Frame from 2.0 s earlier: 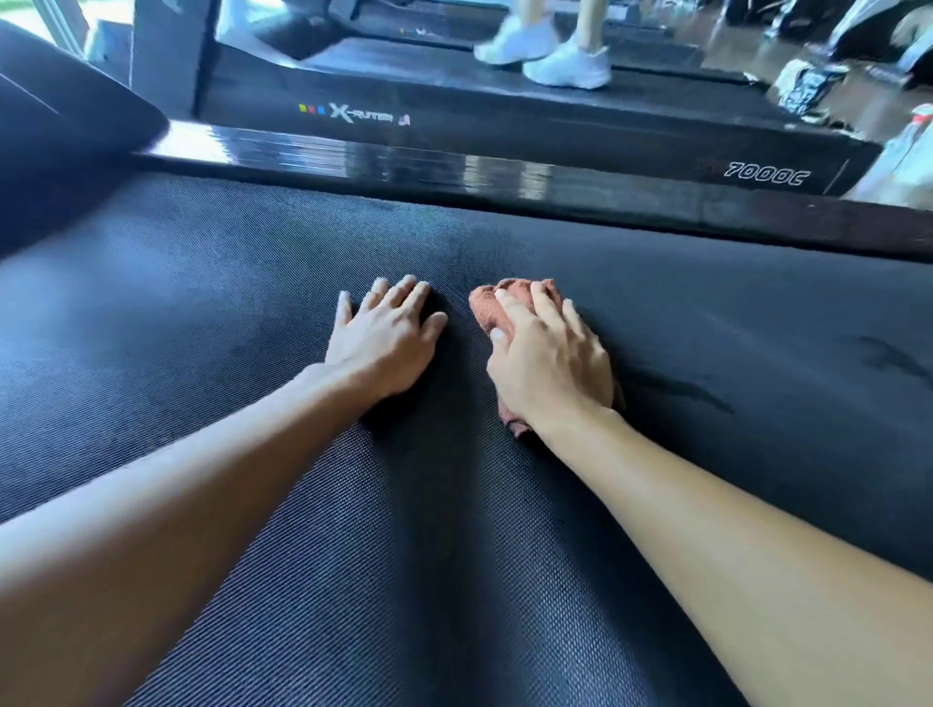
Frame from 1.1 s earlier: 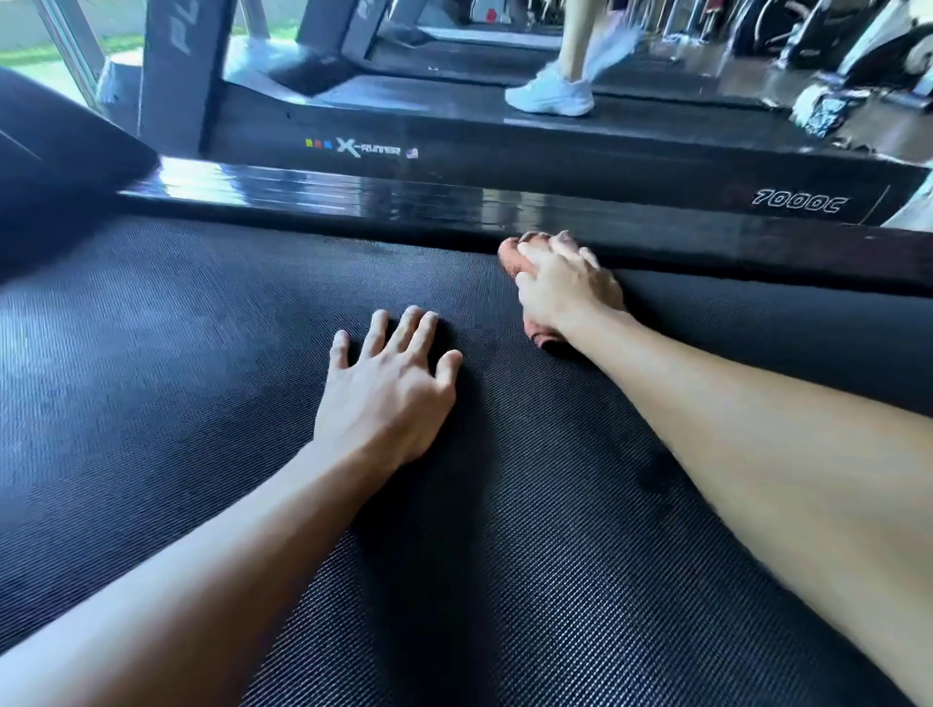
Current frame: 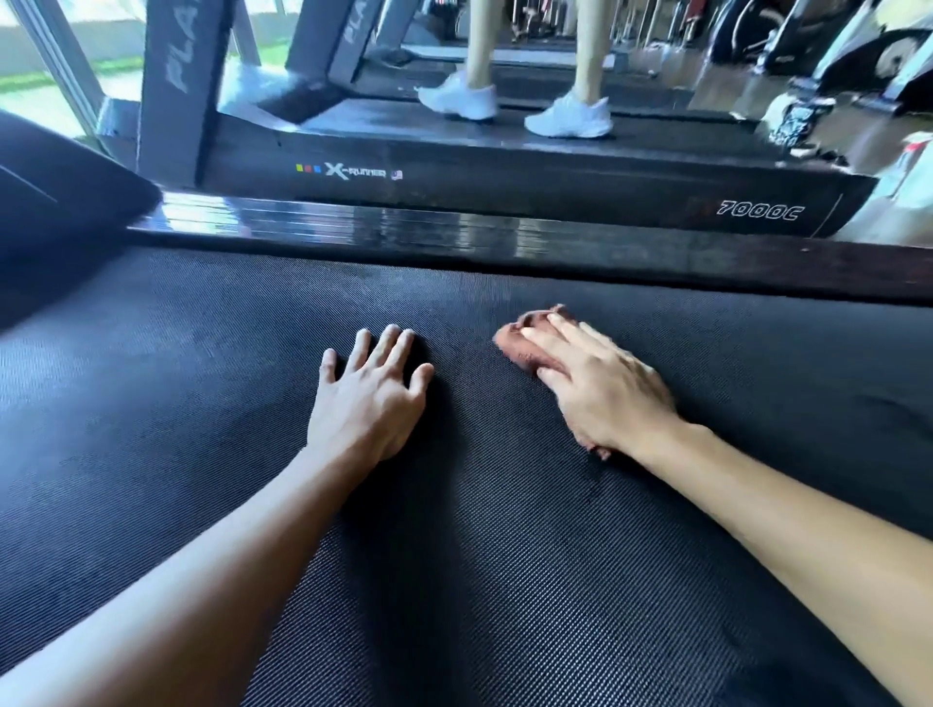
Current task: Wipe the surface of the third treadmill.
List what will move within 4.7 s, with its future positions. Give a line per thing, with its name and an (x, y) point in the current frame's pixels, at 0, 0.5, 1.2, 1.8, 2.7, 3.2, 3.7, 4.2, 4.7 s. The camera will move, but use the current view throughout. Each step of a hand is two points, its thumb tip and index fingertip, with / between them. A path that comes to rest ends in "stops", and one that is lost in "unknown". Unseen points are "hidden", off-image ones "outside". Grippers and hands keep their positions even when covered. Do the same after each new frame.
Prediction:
reddish-brown cleaning cloth: (536, 353) (554, 374) (628, 453) (681, 629) outside outside outside outside (752, 598)
left hand: (426, 363)/(406, 323) (426, 365)/(406, 325) (504, 634)/(473, 512) outside/(496, 638) outside/(504, 613) outside/(507, 609) (597, 682)/(550, 570) (585, 616)/(546, 516) (554, 488)/(532, 426)
right hand: (554, 353)/(547, 309) (555, 396)/(548, 342) (613, 496)/(605, 428) outside/(670, 603) outside outside outside outside (754, 652)/(738, 556)

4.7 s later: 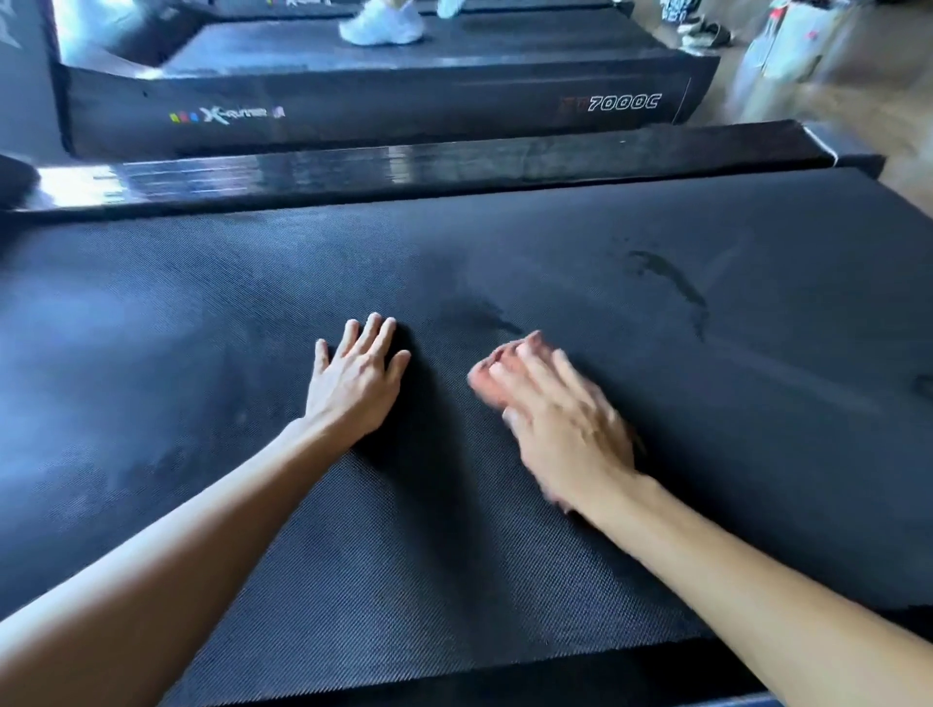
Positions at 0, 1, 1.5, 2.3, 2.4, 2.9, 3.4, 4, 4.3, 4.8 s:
reddish-brown cleaning cloth: (515, 385) (441, 283) (454, 220) (469, 211) (514, 200) (445, 244) (392, 233) (440, 217) (467, 247) (514, 357)
left hand: (401, 349)/(387, 314) (391, 316)/(367, 283) (392, 318)/(367, 279) (392, 316)/(368, 276) (393, 316)/(369, 276) (394, 317)/(373, 278) (393, 317)/(371, 276) (392, 318)/(369, 278) (394, 317)/(369, 282) (395, 319)/(370, 289)
right hand: (516, 413)/(507, 363) (443, 295)/(431, 258) (443, 232)/(441, 205) (478, 207)/(475, 187) (512, 202)/(511, 186) (452, 257)/(437, 229) (394, 242)/(378, 220) (436, 231)/(435, 205) (469, 261)/(462, 229) (520, 385)/(508, 340)

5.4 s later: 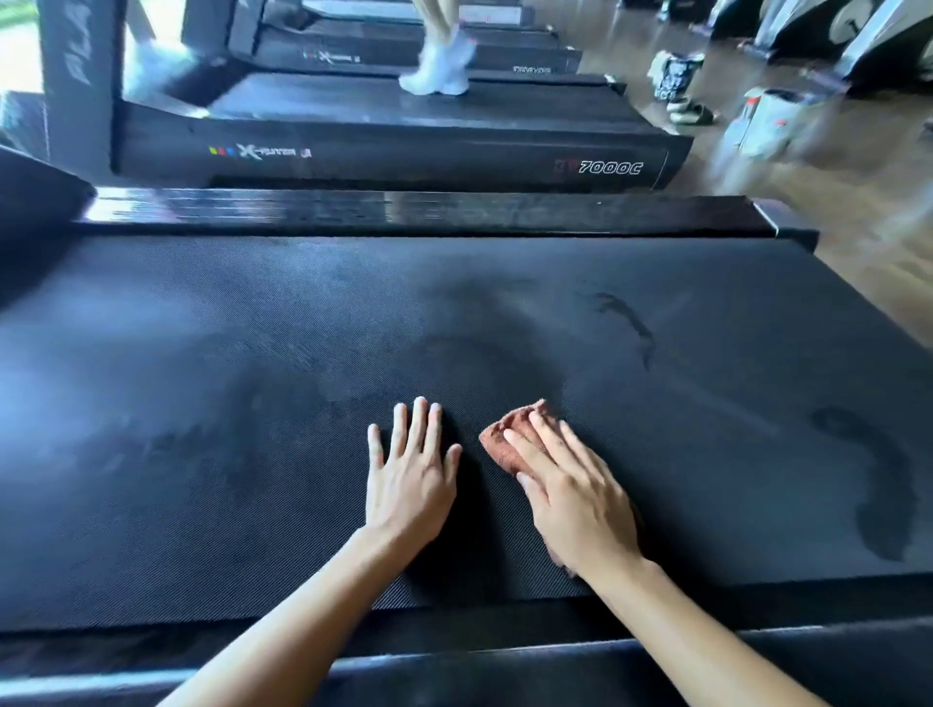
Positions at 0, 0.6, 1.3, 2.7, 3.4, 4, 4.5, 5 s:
reddish-brown cleaning cloth: (523, 449) (524, 447) (525, 449) (557, 487) (550, 376) (528, 333) (489, 253) (514, 250)
left hand: (456, 446)/(433, 401) (459, 489)/(434, 435) (463, 491)/(436, 436) (491, 438)/(475, 397) (498, 438)/(477, 396) (477, 347)/(461, 319) (484, 290)/(468, 271) (484, 289)/(471, 274)
right hand: (526, 481)/(518, 433) (525, 477)/(520, 432) (519, 478)/(515, 434) (576, 511)/(549, 468) (545, 398)/(538, 360) (526, 346)/(521, 313) (491, 257)/(484, 239) (518, 258)/(511, 244)

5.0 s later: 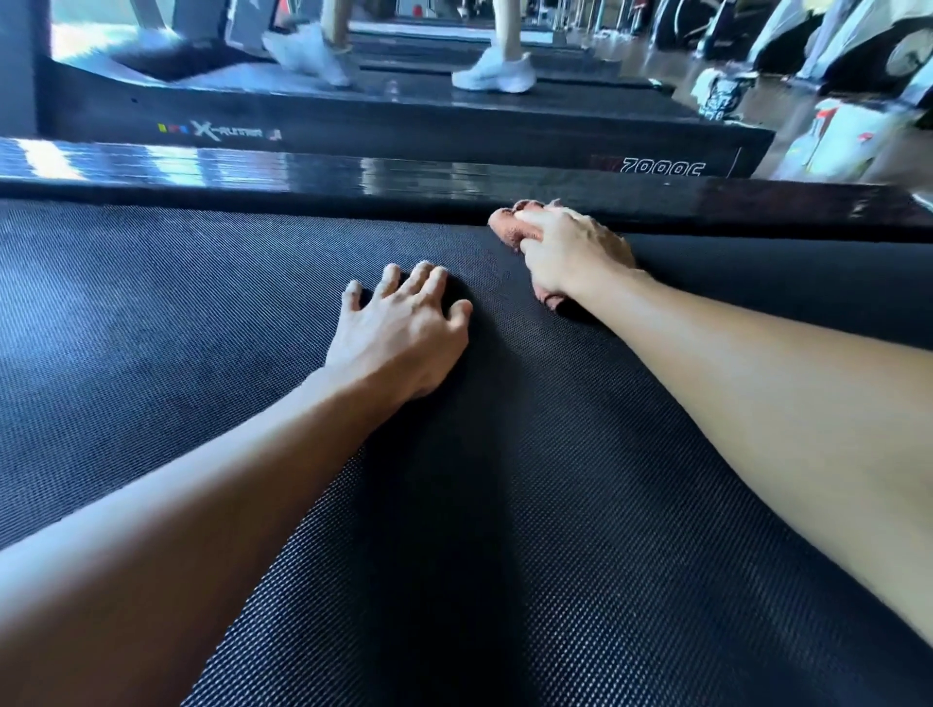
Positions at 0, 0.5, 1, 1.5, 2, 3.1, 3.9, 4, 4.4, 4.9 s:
reddish-brown cleaning cloth: (526, 238) (539, 287) (542, 246) (576, 242) (510, 289) (630, 392) outside (735, 651) outside outside
left hand: (463, 296)/(445, 271) (463, 297)/(445, 277) (462, 294)/(443, 257) (463, 294)/(447, 261) (421, 292)/(412, 269) (417, 465)/(394, 378) (415, 610)/(380, 475) (412, 607)/(380, 475) (411, 635)/(375, 500) (480, 641)/(437, 510)
right hand: (532, 251)/(521, 228) (556, 286)/(533, 242) (552, 260)/(533, 232) (554, 254)/(544, 225) (501, 287)/(489, 256) (609, 406)/(587, 345) outside outside/(693, 610) outside outside

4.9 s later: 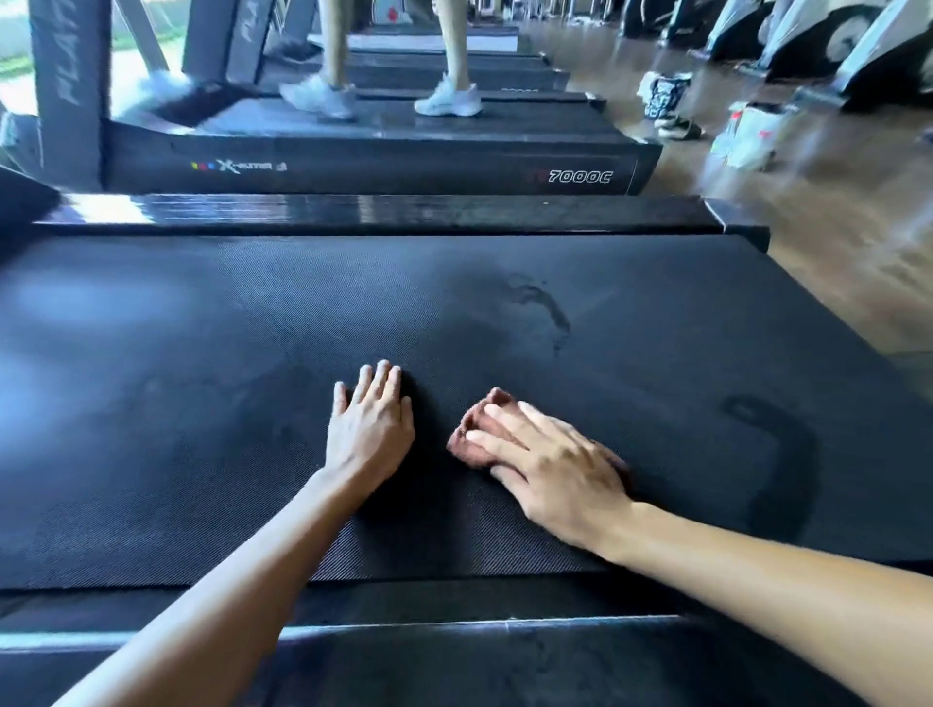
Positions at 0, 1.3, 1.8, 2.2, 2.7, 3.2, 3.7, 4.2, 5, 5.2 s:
reddish-brown cleaning cloth: (493, 437) (552, 422) (550, 384) (567, 369) (544, 379) (519, 363) (490, 351) (495, 344) (519, 289) (490, 326)
left hand: (404, 395)/(390, 362) (483, 382)/(476, 350) (473, 380)/(472, 348) (473, 378)/(472, 348) (470, 377)/(468, 346) (453, 351)/(446, 324) (453, 314)/(444, 289) stops
right hand: (499, 475)/(473, 442) (554, 457)/(530, 417) (536, 409)/(524, 370) (553, 387)/(540, 355) (535, 396)/(521, 362) (521, 389)/(503, 359) (492, 369)/(475, 342) (508, 359)/(491, 332) (505, 295)/(497, 272) (495, 336)/(483, 307)

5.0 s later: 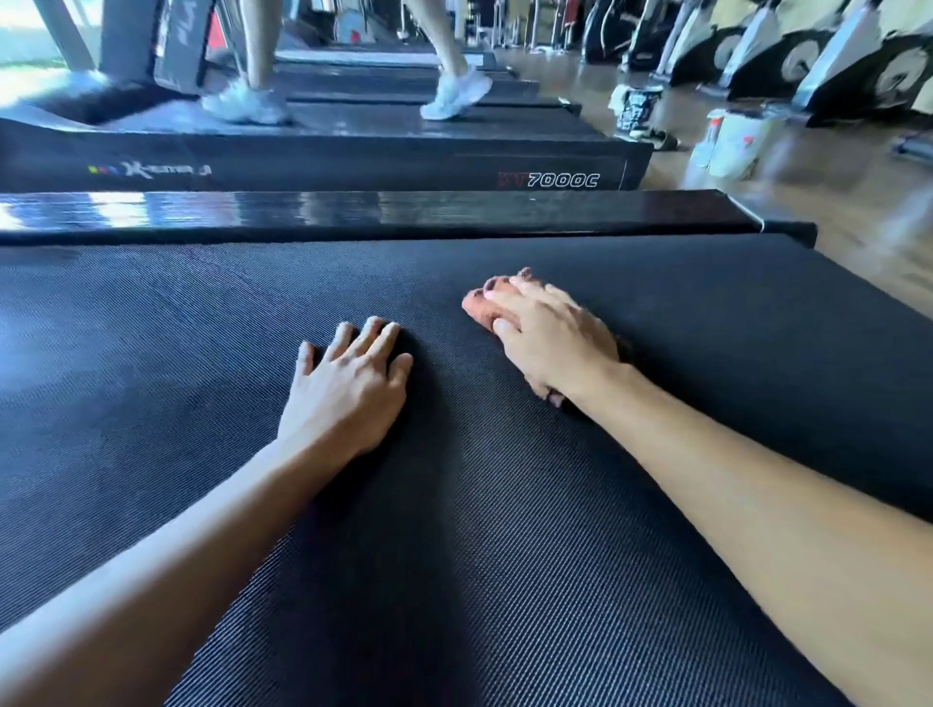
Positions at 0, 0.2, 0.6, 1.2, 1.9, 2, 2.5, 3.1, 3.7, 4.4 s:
reddish-brown cleaning cloth: (506, 311) (462, 374) (475, 302) (472, 337) (526, 293) (510, 272) (479, 259) (451, 251) (488, 322) (639, 636)
left hand: (406, 351)/(398, 318) (401, 352)/(394, 315) (400, 351)/(393, 311) (399, 350)/(395, 315) (411, 307)/(397, 278) (410, 307)/(397, 279) (408, 306)/(399, 288) (410, 305)/(401, 289) (405, 314)/(390, 285) outside/(461, 586)
right hand: (486, 321)/(470, 286) (472, 392)/(450, 343) (472, 318)/(457, 286) (488, 346)/(467, 309) (536, 297)/(521, 273) (505, 277)/(492, 270) (482, 268)/(471, 274) (452, 262)/(442, 263) (494, 349)/(470, 310) outside/(591, 631)

